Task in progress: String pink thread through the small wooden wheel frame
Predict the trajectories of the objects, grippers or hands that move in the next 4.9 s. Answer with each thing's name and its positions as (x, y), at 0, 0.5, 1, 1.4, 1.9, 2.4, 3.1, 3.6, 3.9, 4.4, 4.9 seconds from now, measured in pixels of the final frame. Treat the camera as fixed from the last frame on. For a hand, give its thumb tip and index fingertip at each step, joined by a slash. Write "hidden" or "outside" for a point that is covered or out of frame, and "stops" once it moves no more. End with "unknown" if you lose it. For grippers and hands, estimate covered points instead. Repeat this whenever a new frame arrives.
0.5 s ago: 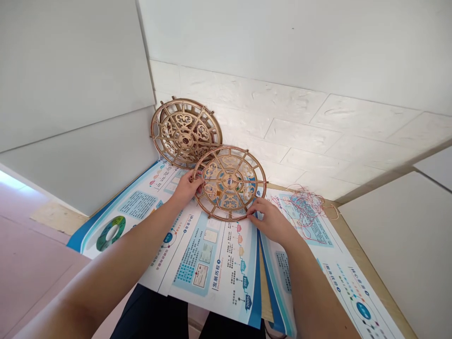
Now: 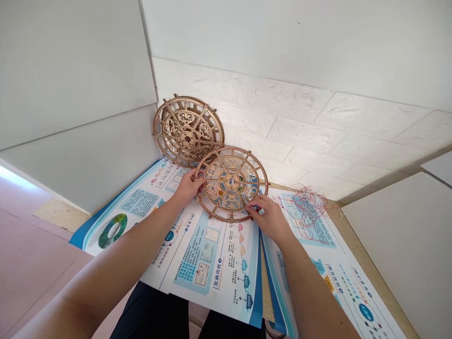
pink thread strand: (246, 207) (246, 205) (245, 207) (245, 207) (247, 205) (246, 206) (247, 206) (246, 206) (248, 206) (269, 199) (265, 206)
right hand: (248, 206)/(246, 209) (250, 205)/(247, 207) (249, 206)/(246, 209) (248, 206)/(246, 209) (250, 206)/(246, 208) (254, 207)/(244, 207) (254, 208)/(244, 207) (255, 213)/(243, 209) (255, 213)/(244, 205) (277, 201)/(273, 196) (273, 208)/(267, 209)

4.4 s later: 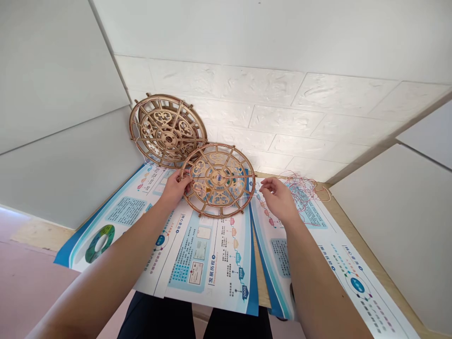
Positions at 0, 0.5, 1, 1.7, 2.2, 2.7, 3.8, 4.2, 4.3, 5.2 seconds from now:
small wooden wheel frame: (218, 180) (218, 180) (218, 181) (220, 185) (220, 185) (220, 186) (222, 190) stops
right hand: (264, 190)/(261, 186) (262, 198)/(257, 200) (257, 186)/(254, 185) (265, 194)/(261, 194) (261, 198)/(256, 197) (255, 187)/(252, 185) (272, 188)/(266, 182) (275, 191)/(272, 192) (274, 193)/(271, 193) (264, 193)/(262, 192)

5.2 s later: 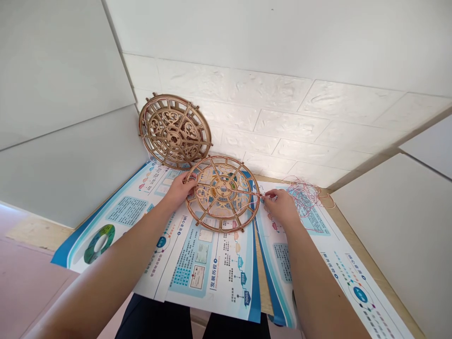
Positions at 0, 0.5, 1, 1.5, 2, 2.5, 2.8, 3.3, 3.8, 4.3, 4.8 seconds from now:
small wooden wheel frame: (222, 192) (223, 193) (227, 206) (231, 209) (231, 210) (231, 212) (229, 208) (222, 193) stops
pink thread strand: (262, 195) (265, 193) (260, 189) (266, 189) (263, 190) (260, 190) (261, 187) (244, 200) (239, 211) stops
left hand: (199, 183)/(196, 179) (199, 183)/(196, 179) (202, 189)/(200, 184) (206, 192)/(204, 186) (207, 192)/(206, 188) (207, 193)/(206, 188) (205, 191)/(203, 186) (200, 183)/(197, 179) stops
right hand: (267, 197)/(265, 196) (271, 185)/(271, 185) (262, 190)/(259, 192) (267, 188)/(266, 196) (264, 189)/(264, 197) (261, 189)/(260, 196) (262, 187)/(261, 187) (247, 203)/(245, 197) (244, 212)/(239, 215) (244, 216)/(243, 217) (244, 216)/(245, 215)

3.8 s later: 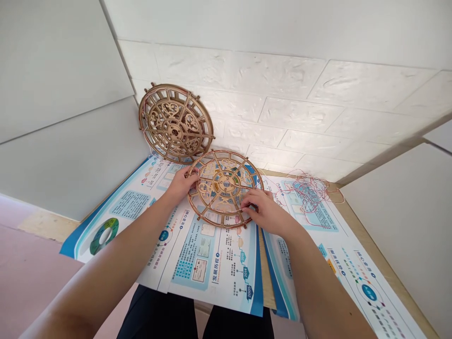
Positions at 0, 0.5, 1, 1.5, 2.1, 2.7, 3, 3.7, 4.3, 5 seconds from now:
small wooden wheel frame: (225, 187) (225, 188) (226, 187) (225, 187) (226, 188) (226, 197) (226, 201) stops
pink thread strand: (242, 206) (242, 208) (242, 207) (242, 207) (264, 187) (268, 187) (267, 187) (266, 194) (268, 185) (252, 185)
left hand: (202, 178)/(198, 172) (201, 178)/(198, 173) (201, 178)/(198, 173) (201, 178)/(198, 173) (202, 178)/(199, 173) (203, 182)/(201, 176) (202, 183)/(202, 177) (202, 184)/(202, 180) stops
right hand: (247, 207)/(242, 210) (247, 211)/(246, 212) (247, 211)/(249, 211) (247, 212)/(247, 211) (267, 187)/(267, 187) (270, 190)/(267, 184) (268, 191)/(259, 188) (266, 200)/(261, 199) (269, 186)/(267, 185) (256, 188)/(250, 187)

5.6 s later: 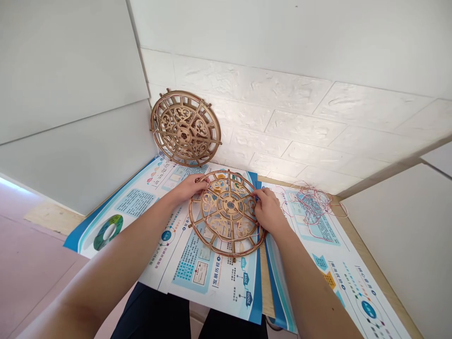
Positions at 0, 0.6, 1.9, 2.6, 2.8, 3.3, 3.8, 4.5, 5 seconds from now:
small wooden wheel frame: (228, 209) (227, 201) (232, 200) (234, 199) (234, 199) (229, 226) (226, 229) stops
pink thread strand: (252, 193) (262, 188) (268, 187) (269, 187) (269, 187) hidden hidden hidden hidden
left hand: (211, 188)/(209, 186) (208, 182)/(206, 180) (207, 185)/(208, 181) (212, 181)/(211, 178) (211, 183)/(209, 181) (208, 179)/(211, 180) (210, 191)/(217, 183) (210, 196)/(217, 185) (210, 195)/(217, 186)
right hand: (260, 202)/(250, 195) (266, 189)/(266, 183) (270, 187)/(272, 184) (268, 185)/(267, 184) (269, 185)/(267, 184) (254, 193)/(252, 190) (249, 195)/(247, 193) stops

